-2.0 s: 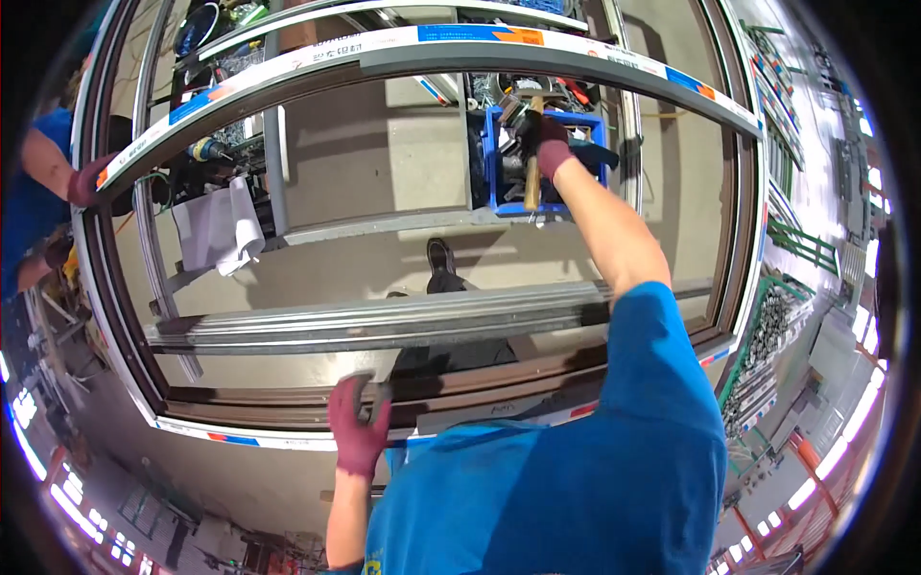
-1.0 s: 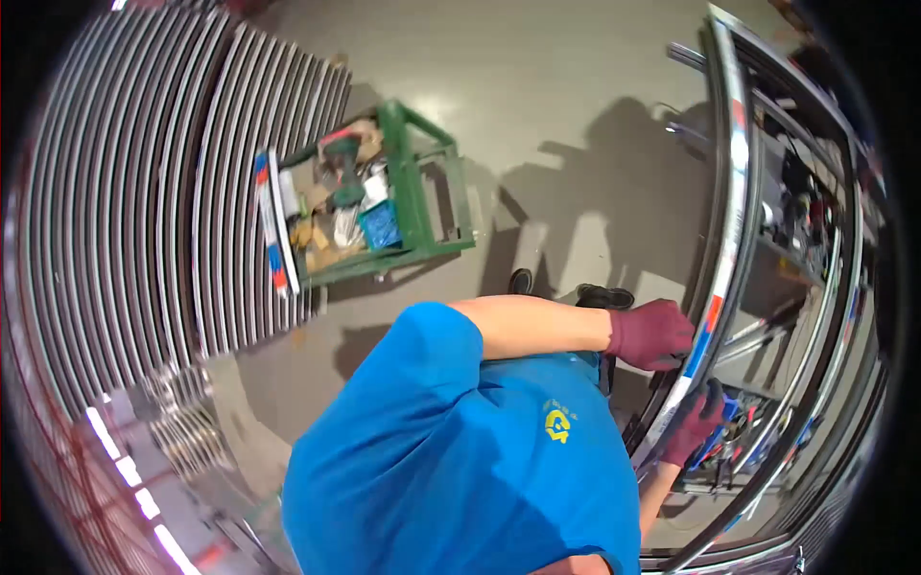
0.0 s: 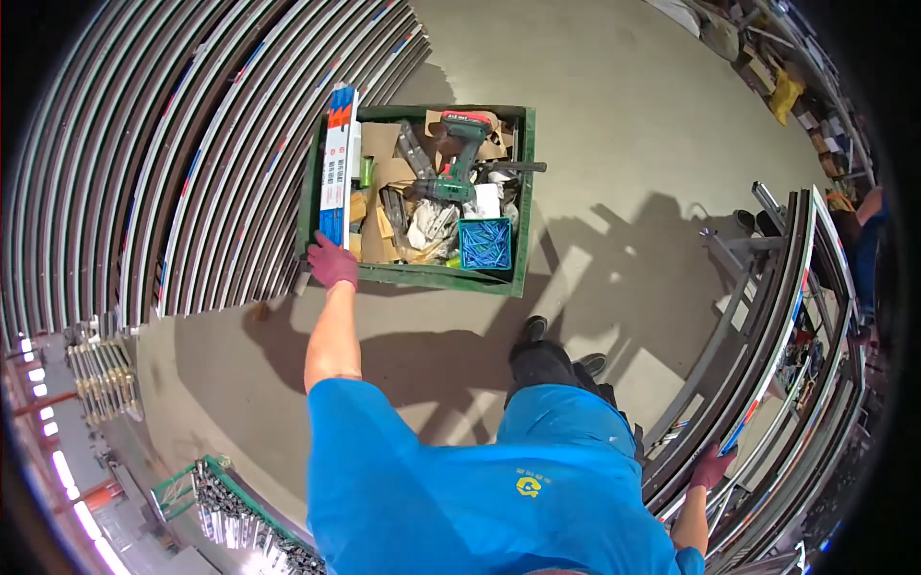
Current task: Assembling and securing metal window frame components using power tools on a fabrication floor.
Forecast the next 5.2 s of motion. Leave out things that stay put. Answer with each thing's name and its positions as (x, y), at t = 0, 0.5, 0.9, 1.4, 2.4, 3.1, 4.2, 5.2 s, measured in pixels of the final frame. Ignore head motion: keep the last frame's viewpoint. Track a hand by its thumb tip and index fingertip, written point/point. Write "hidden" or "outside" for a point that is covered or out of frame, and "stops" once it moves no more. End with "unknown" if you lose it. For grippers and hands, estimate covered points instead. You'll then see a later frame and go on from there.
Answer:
short brown aluminium profile with white, blue and orange film: (341, 167) (370, 173) (406, 199) (692, 411) (619, 519) (617, 515) (605, 523) (623, 439)
left hand: (341, 253)/(317, 234) (355, 255)/(337, 241) (379, 290)/(374, 277) (600, 451)/(614, 428) (698, 442)/(706, 424) (712, 395)/(719, 380) (601, 489)/(634, 511) (631, 389)/(666, 404)
right hand: (718, 445)/(737, 444) (717, 439)/(737, 442) (716, 432)/(740, 435) (692, 415)/(704, 383) (562, 520)/(609, 526) (552, 522)/(600, 524) (577, 501)/(619, 504) (576, 561)/(594, 556)

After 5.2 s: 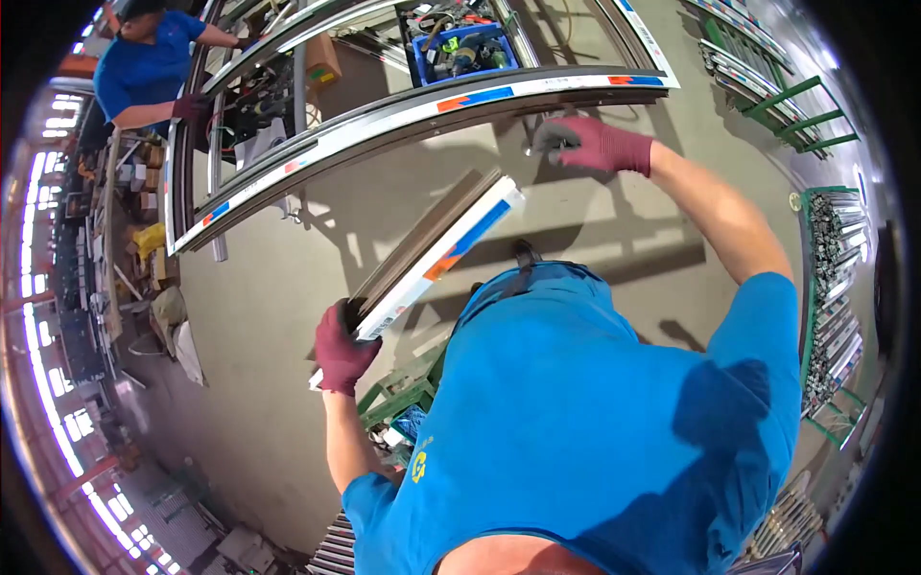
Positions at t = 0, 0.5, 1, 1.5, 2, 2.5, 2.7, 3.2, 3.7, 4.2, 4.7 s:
short brown aluminium profile with white, blue and orange film: (414, 273) (423, 262) (431, 256) (433, 259) (418, 262) (420, 268) (425, 261) (453, 211) (567, 201) (677, 230) (660, 286)
left hand: (374, 334)/(353, 299) (423, 332)/(403, 305) (427, 335)/(410, 303) (437, 337)/(422, 309) (423, 335)/(401, 313) (429, 336)/(406, 318) (433, 335)/(412, 316) (428, 301)/(406, 277) (505, 255)/(500, 226) (632, 230)/(625, 214) (646, 256)/(657, 238)
right hand: (553, 169)/(534, 148) (481, 164)/(476, 140) (484, 133)/(491, 153) (481, 128)/(462, 135) (430, 125)/(422, 117) (414, 155)/(408, 141) (417, 197)/(411, 181) (588, 205)/(603, 181) (606, 236)/(615, 231) (710, 296)/(722, 297) (633, 266)/(666, 247)

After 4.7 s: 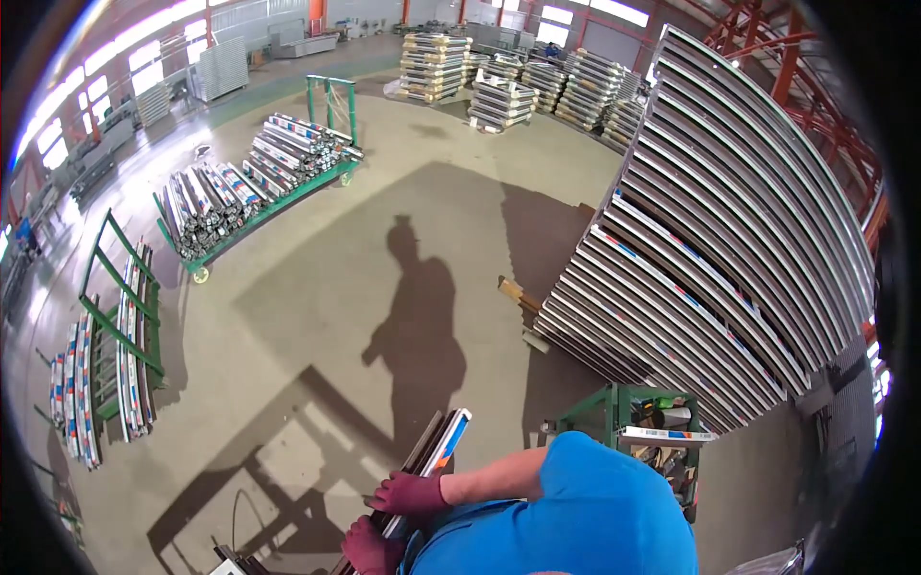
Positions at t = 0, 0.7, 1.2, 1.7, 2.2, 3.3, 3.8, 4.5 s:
short brown aluminium profile with white, blue and orange film: (407, 492) (512, 484) (487, 464) (478, 456) (489, 458) (464, 453) (470, 457) (436, 446)
left hand: (400, 528)/(375, 522) outside outside outside/(230, 574) outside (253, 573)/outside outside (256, 573)/outside
right hand: (412, 523)/(374, 507) (500, 495)/(517, 492) (476, 479)/(488, 478) (475, 469)/(491, 468) (487, 472)/(505, 466) (465, 466)/(483, 455) (470, 468)/(488, 458) (436, 460)/(449, 447)

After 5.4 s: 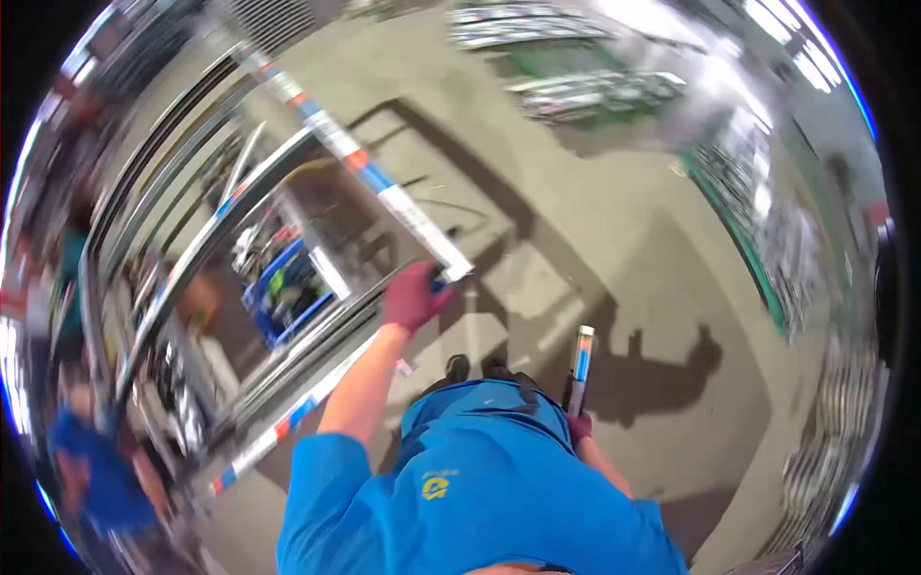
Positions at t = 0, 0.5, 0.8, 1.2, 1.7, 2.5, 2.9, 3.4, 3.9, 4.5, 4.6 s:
short brown aluminium profile with white, blue and orange film: (576, 395) (572, 283) (496, 261) (383, 312) (388, 301) (395, 293) (391, 292) (397, 289) (392, 297) stops
left hand: (452, 289)/(439, 270) (447, 400)/(430, 388) (446, 419)/(425, 408) (358, 436)/(337, 431) (271, 405)/(266, 409) stops
right hand: (560, 414)/(569, 420) (572, 296)/(573, 280) (494, 280)/(489, 264) (375, 320)/(375, 303) (381, 310)/(384, 300) (384, 298)/(389, 292) (384, 300)/(389, 294) (387, 297)/(391, 288) (383, 302)/(389, 298) (376, 307)/(383, 302) (375, 305)/(382, 301)

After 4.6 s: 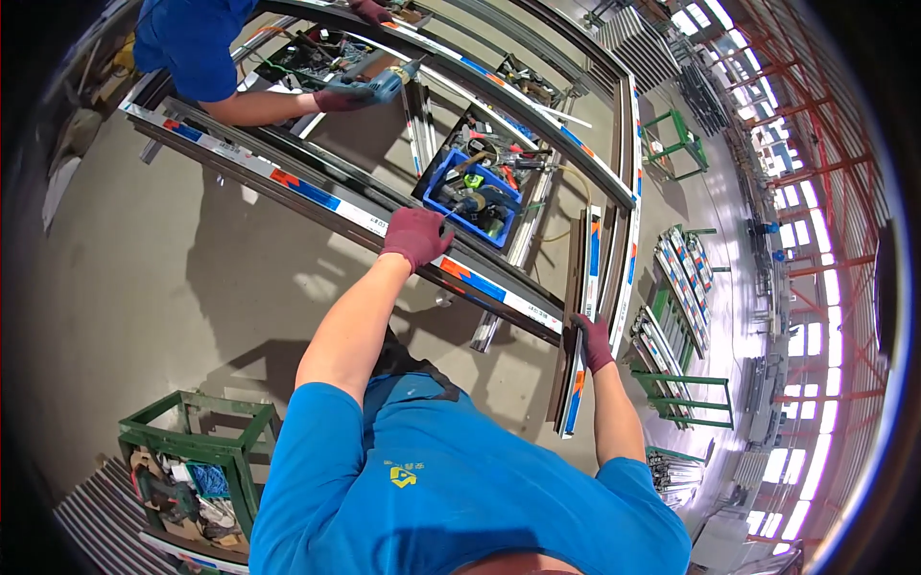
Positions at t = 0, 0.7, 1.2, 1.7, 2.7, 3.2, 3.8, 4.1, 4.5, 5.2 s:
short brown aluminium profile with white, blue and orange film: (583, 323) (584, 324) (570, 317) (575, 322) (570, 322) stops
left hand: (452, 235)/(433, 227) (453, 235)/(433, 229) (439, 239)/(421, 234) (444, 232)/(426, 227) (441, 233)/(422, 227) (441, 228)/(420, 223) (438, 229)/(418, 224) (436, 227)/(417, 222) stops

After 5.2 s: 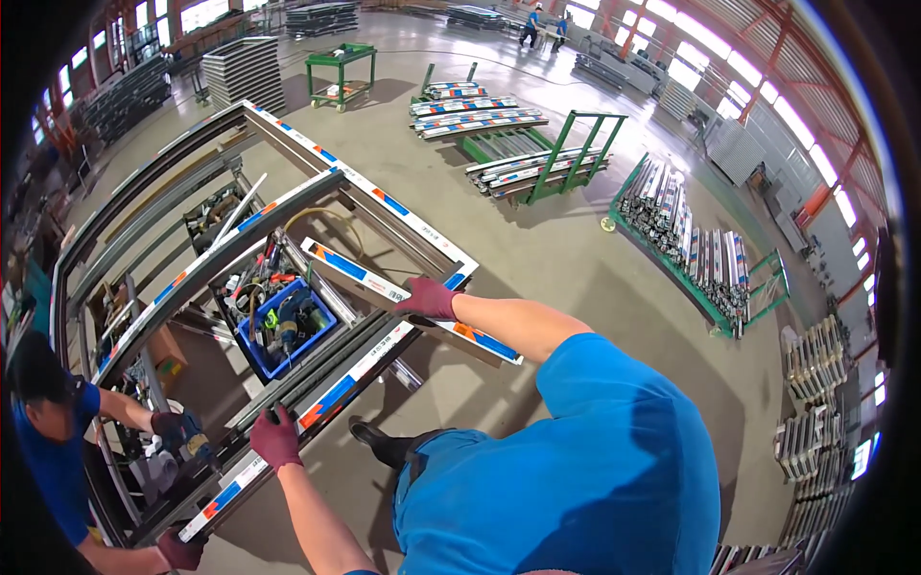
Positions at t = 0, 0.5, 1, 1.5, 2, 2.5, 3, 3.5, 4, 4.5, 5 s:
short brown aluminium profile with white, blue and orange film: (409, 302) (409, 301) (409, 301) (409, 302) (409, 300) (408, 299) (412, 300) (410, 299) (413, 294) (405, 300) (247, 307)
left hand: (279, 406)/(270, 416) (280, 407)/(271, 417) (279, 405)/(273, 418) (281, 408)/(275, 421) (282, 404)/(277, 420) (280, 403)/(275, 419) (285, 403)/(279, 417) (285, 402)/(280, 418) (288, 403)/(279, 413) (292, 406)/(288, 419) (296, 376)/(261, 366)
right hand: (396, 311)/(408, 297) (395, 310)/(409, 293) (396, 309)/(407, 292) (397, 311)/(408, 294) (399, 308)/(409, 288) (397, 308)/(410, 289) (403, 306)/(408, 291) (400, 307)/(408, 290) (407, 303)/(416, 288) (406, 315)/(404, 294) (219, 286)/(228, 303)

